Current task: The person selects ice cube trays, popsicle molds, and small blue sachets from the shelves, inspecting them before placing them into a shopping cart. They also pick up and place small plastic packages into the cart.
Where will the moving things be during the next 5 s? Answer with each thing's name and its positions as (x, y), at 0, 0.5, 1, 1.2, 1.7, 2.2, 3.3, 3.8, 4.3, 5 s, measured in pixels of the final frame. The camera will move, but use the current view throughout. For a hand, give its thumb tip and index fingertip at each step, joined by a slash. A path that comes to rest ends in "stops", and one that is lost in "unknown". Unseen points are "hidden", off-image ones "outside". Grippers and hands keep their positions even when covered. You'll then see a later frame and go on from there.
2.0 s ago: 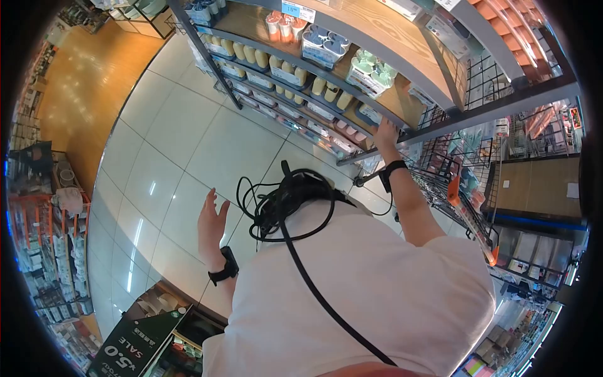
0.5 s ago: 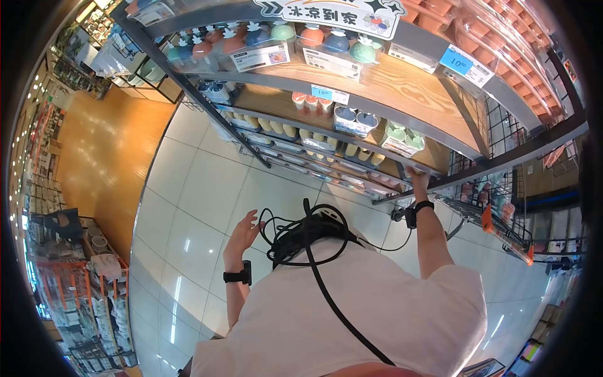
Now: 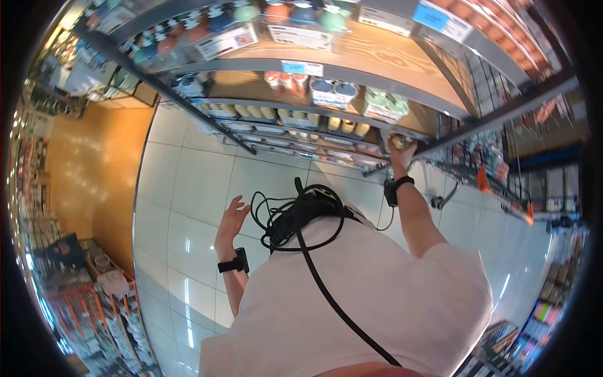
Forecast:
yellow popsicle mold pack: (399, 142) (393, 165) (447, 233) (476, 257) (521, 253) (548, 178) (506, 160) hidden hidden hidden
shopping cart with orange handle: (482, 174) (482, 174) (482, 174) (482, 174) (482, 174) (492, 144) (488, 141) stops
left hand: (248, 207)/(240, 197) (252, 193)/(247, 181) (392, 198)/(407, 177) (452, 239)/(484, 220) (503, 245)/(528, 237) (496, 193)/(496, 181) (498, 203)/(498, 194) (408, 293)/(402, 287) (343, 337)/(335, 334) (198, 266)/(192, 259)
right hand: (389, 141)/(413, 137) (389, 177)/(413, 174) (433, 248)/(462, 247) (458, 273)/(489, 274) (504, 271)/(527, 270) (549, 184)/(560, 183) (511, 151)/(512, 153) (527, 201)/(532, 183) (457, 250)/(459, 223) (310, 135)/(352, 58)

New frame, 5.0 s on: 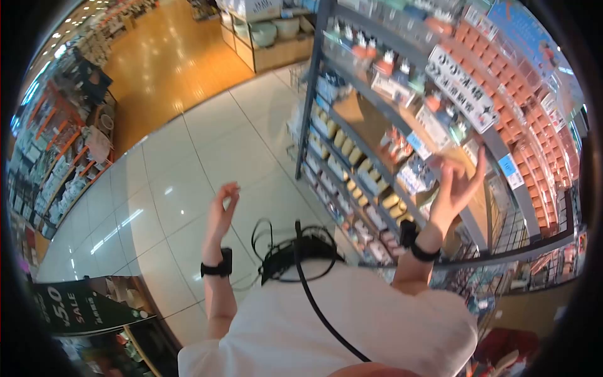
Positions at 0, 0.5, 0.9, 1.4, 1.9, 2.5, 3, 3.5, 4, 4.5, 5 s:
multicolor pineapple popsicle mold pack: hidden hidden outside outside outside outside (232, 16) (191, 63) (216, 79) (318, 275) (407, 361)
multicolor pineapple popsicle mold pack: hidden hidden outside outside outside outside outside (290, 95) (270, 135) outside outside
left hand: (237, 194)/(236, 185) (205, 109)/(209, 104) outside outside outside outside (210, 40)/(214, 35) (172, 81)/(178, 74) (194, 93)/(203, 81) (284, 249)/(304, 238) (396, 351)/(411, 340)
right hand: (446, 165)/(480, 149) (374, 94)/(413, 88) outside outside/(460, 1) outside outside (346, 11)/(390, 1) (276, 136)/(320, 133) (248, 180)/(301, 191) outside outside

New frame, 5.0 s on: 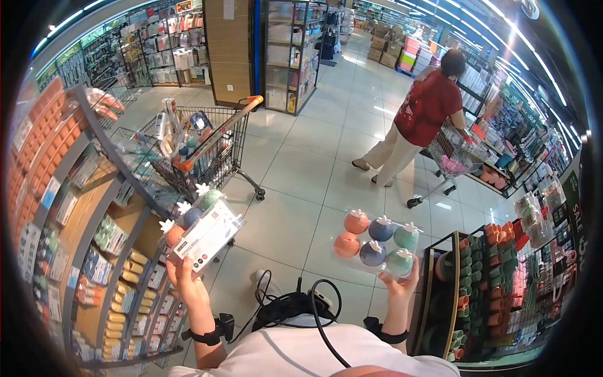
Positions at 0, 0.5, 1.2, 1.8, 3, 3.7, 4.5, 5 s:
multicolor pineapple popsicle mold pack: (203, 229) (180, 126) (193, 129) (204, 144) (210, 79) (209, 121) hidden hidden
multicolor pineapple popsicle mold pack: (377, 245) (306, 127) (210, 93) (204, 111) (190, 101) hidden hidden hidden
left hand: (185, 260)/(176, 246) (170, 144)/(164, 139) (202, 137)/(191, 142) (221, 148)/(210, 156) (183, 148)/(177, 147) (222, 166)/(215, 169) (313, 305)/(313, 305) outside
right hand: (378, 274)/(401, 252) (319, 148)/(330, 133) (220, 92)/(213, 85) (214, 110)/(209, 106) (220, 81)/(208, 63) (205, 121)/(197, 123) (225, 97)/(213, 100) (152, 186)/(159, 190)

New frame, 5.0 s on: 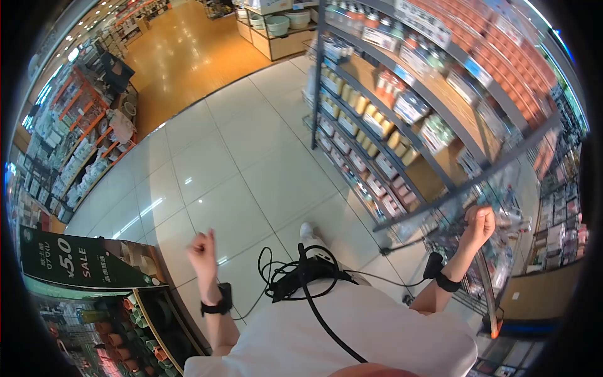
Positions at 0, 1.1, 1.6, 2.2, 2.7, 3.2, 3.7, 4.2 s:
left hand: (210, 230)/(205, 250) (159, 53)/(157, 63) (227, 13)/(220, 18) (259, 4)/(253, 4) (269, 3)/(266, 2) (270, 1)/(267, 3) outside outside
right hand: (482, 211)/(476, 218) (270, 12)/(270, 20) (300, 29)/(311, 29) (300, 4)/(302, 2) outside outside outside outside

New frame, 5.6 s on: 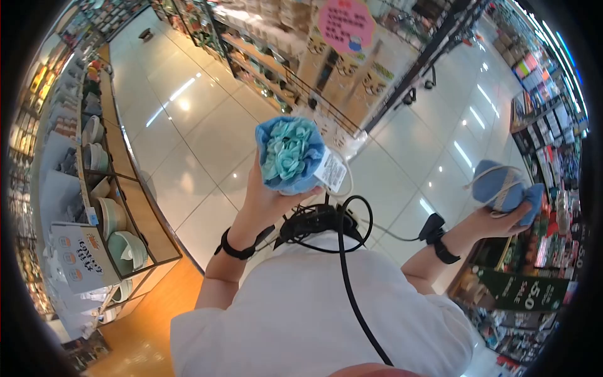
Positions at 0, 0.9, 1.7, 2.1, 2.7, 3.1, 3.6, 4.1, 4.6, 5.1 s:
blue sachet with teal flower: (290, 156) (478, 153) (512, 95) (505, 75) (482, 43) (480, 34) (478, 43) (482, 34) (490, 34) (492, 39)
blue sachet with teal flower: (504, 189) (490, 251) (516, 203) (534, 152) (512, 88) (508, 57) (462, 25) hidden hidden hidden
left hand: (319, 191)/(290, 141) (484, 140)/(484, 147) (514, 96)/(511, 94) (509, 80)/(503, 73) (488, 44)/(478, 40) (484, 38)/(476, 30) (484, 45)/(477, 41) (486, 40)/(482, 32) (491, 43)/(487, 34) (493, 45)/(488, 37)
right hand: (530, 204)/(537, 201) (506, 245)/(507, 232) (528, 198)/(526, 189) (541, 149)/(541, 143) (518, 85)/(519, 87) (512, 55)/(513, 54) (463, 23)/(460, 19) (486, 29)/(482, 22) (490, 36)/(488, 28) (490, 39)/(489, 34)

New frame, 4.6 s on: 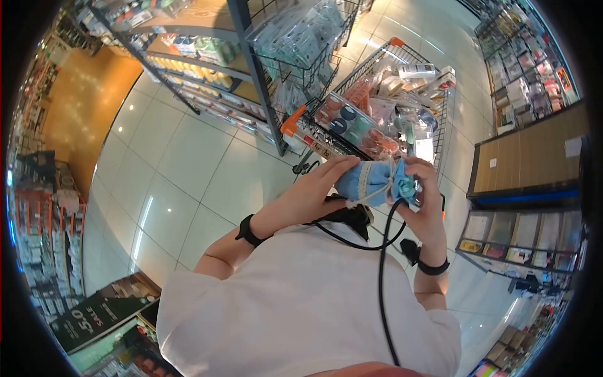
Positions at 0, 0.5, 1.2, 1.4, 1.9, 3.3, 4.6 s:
blue sachet with teal flower: (375, 183) (374, 213) (421, 172) (413, 170) stops
shopping cart with orange handle: (386, 113) (386, 113) (386, 113) (386, 121) (399, 115) (428, 101) (428, 101)
small pale green plastic package: hidden hidden hidden hidden hidden (420, 171) (440, 206)
left hand: (346, 206)/(358, 160) (350, 224)/(364, 186) (337, 195)/(345, 171) (311, 157)/(313, 140) (319, 155)/(325, 129) (396, 168)/(407, 158) (380, 61)/(385, 57)
right hand: (390, 203)/(406, 167) (394, 220)/(392, 194) (425, 194)/(436, 174) (408, 208)/(414, 193) (417, 200)/(417, 202) (402, 176)/(427, 138) (431, 211)/(443, 201)

